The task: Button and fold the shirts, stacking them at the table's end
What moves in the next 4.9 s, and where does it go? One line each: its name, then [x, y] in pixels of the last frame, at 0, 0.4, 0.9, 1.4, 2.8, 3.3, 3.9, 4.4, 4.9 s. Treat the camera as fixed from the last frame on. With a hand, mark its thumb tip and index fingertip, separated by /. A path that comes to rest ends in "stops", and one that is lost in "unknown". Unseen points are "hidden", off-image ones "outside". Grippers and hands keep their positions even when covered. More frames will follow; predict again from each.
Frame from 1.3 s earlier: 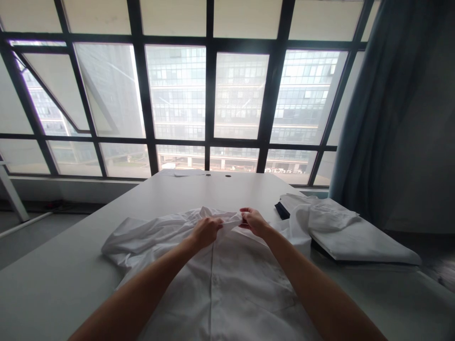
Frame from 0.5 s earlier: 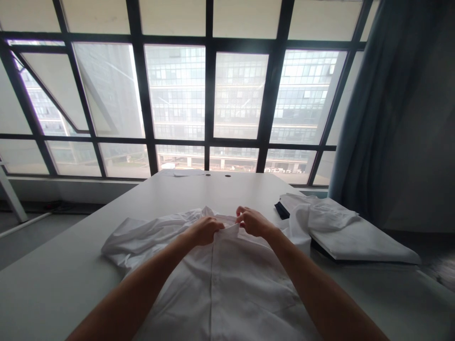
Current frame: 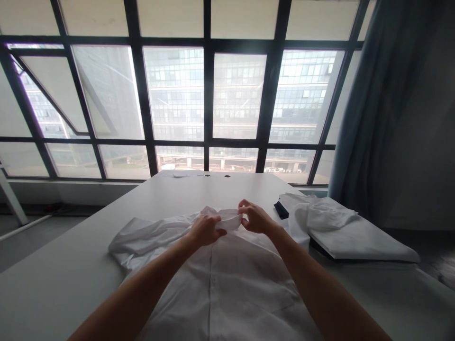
white button-up shirt: [215, 277] [214, 275] [212, 276] [213, 278] [212, 277] [214, 262] [214, 256] [215, 257] [215, 253]
left hand: [225, 233]/[221, 225] [220, 233]/[219, 225] [207, 221]/[207, 216] [206, 217]/[208, 217] [147, 221]/[141, 217] [191, 219]/[190, 218] [204, 216]/[205, 213] [209, 214]/[210, 203] [207, 202]/[205, 205]
right hand: [243, 218]/[239, 218] [243, 216]/[241, 215] [231, 213]/[241, 221] [233, 219]/[233, 220] [246, 226]/[251, 218] [241, 218]/[242, 217] [224, 216]/[224, 215] [225, 215]/[229, 205] [231, 205]/[230, 204]

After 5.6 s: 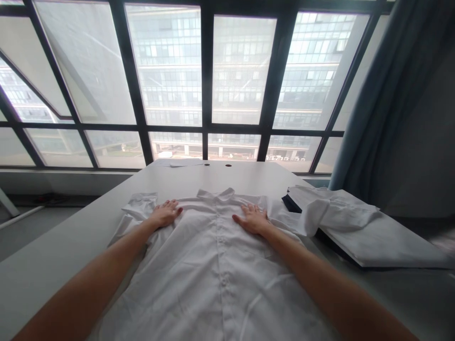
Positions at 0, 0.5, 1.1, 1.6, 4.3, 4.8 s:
white button-up shirt: [218, 258] [218, 244] [220, 243] [221, 235] [222, 251] [227, 243]
left hand: [181, 207]/[179, 203] [179, 197]/[176, 193] [206, 207]/[202, 200] [205, 197]/[203, 193] [186, 216]/[185, 218] [203, 194]/[197, 193]
right hand: [232, 216]/[241, 206] [230, 206]/[239, 198] unknown

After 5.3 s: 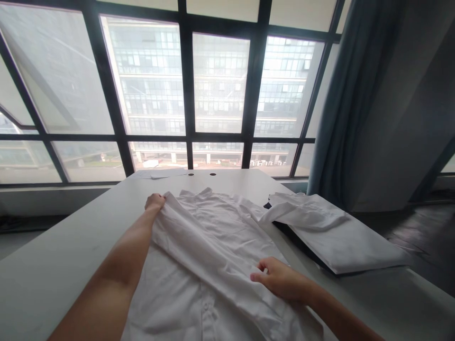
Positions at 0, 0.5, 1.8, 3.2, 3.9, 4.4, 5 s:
white button-up shirt: [210, 258] [207, 261] [207, 273] [199, 263] [200, 273] [202, 267] [196, 277]
left hand: [164, 197]/[162, 200] [180, 214]/[178, 209] [198, 223]/[199, 219] [167, 204]/[165, 198] [157, 227]/[152, 221] [163, 238]/[160, 228] [153, 230]/[161, 229]
right hand: [252, 276]/[258, 281] [233, 292]/[224, 267] [257, 273]/[251, 260] [223, 320]/[211, 273] [219, 329]/[212, 281] unknown

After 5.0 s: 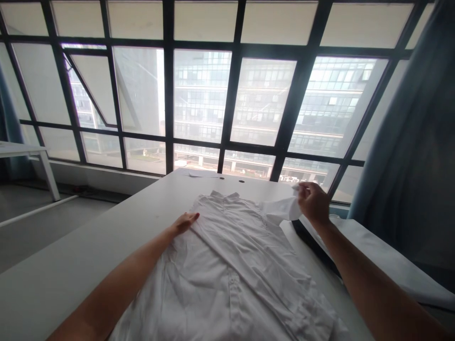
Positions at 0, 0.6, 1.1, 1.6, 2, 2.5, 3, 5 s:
white button-up shirt: [229, 254] [223, 275] [222, 275] [221, 269] [222, 254] [228, 271] [229, 256] [229, 252]
left hand: [201, 212]/[201, 215] [196, 286]/[202, 257] [177, 291]/[194, 272] [215, 279]/[216, 271] [220, 320]/[232, 278] outside/[244, 320] [231, 303]/[240, 274] [182, 231]/[172, 230]
right hand: [302, 191]/[297, 187] [235, 258]/[232, 262] [230, 277]/[226, 282] [228, 253]/[222, 247] [241, 227]/[243, 218] [257, 240]/[261, 233] [250, 222]/[253, 214] unknown

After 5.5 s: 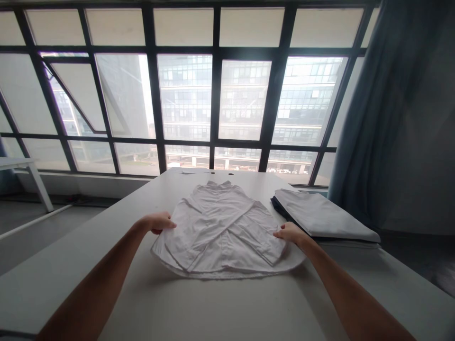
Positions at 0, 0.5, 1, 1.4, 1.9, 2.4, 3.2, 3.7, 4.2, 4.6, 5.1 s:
white button-up shirt: [222, 227] [236, 230] [226, 230] [221, 231] [221, 230] [224, 254] [225, 229] stops
left hand: [178, 230]/[171, 229] [219, 242]/[215, 244] [214, 241]/[217, 236] [214, 249]/[218, 238] [220, 263]/[224, 241] [221, 256]/[222, 260] [231, 257]/[238, 243] [230, 255]/[240, 249] [230, 256]/[240, 247] [232, 255]/[239, 240] [217, 229]/[216, 219]

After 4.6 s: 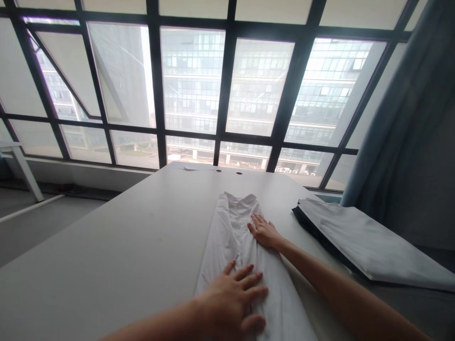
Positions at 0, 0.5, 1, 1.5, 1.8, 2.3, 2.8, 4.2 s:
white button-up shirt: [245, 258] [240, 249] [240, 265] [235, 244] [234, 243] [233, 243] [252, 241] [241, 247]
left hand: [268, 324]/[272, 287] [234, 259]/[230, 240] [232, 231]/[233, 223] [214, 198]/[212, 199] [210, 194]/[210, 197] [214, 195]/[211, 194] unknown
right hand: [248, 224]/[250, 216] [243, 207]/[246, 203] [237, 254]/[234, 235] [237, 271]/[232, 250] [237, 271]/[232, 252] [237, 269]/[232, 250] [237, 272]/[233, 251] [238, 270]/[237, 254]

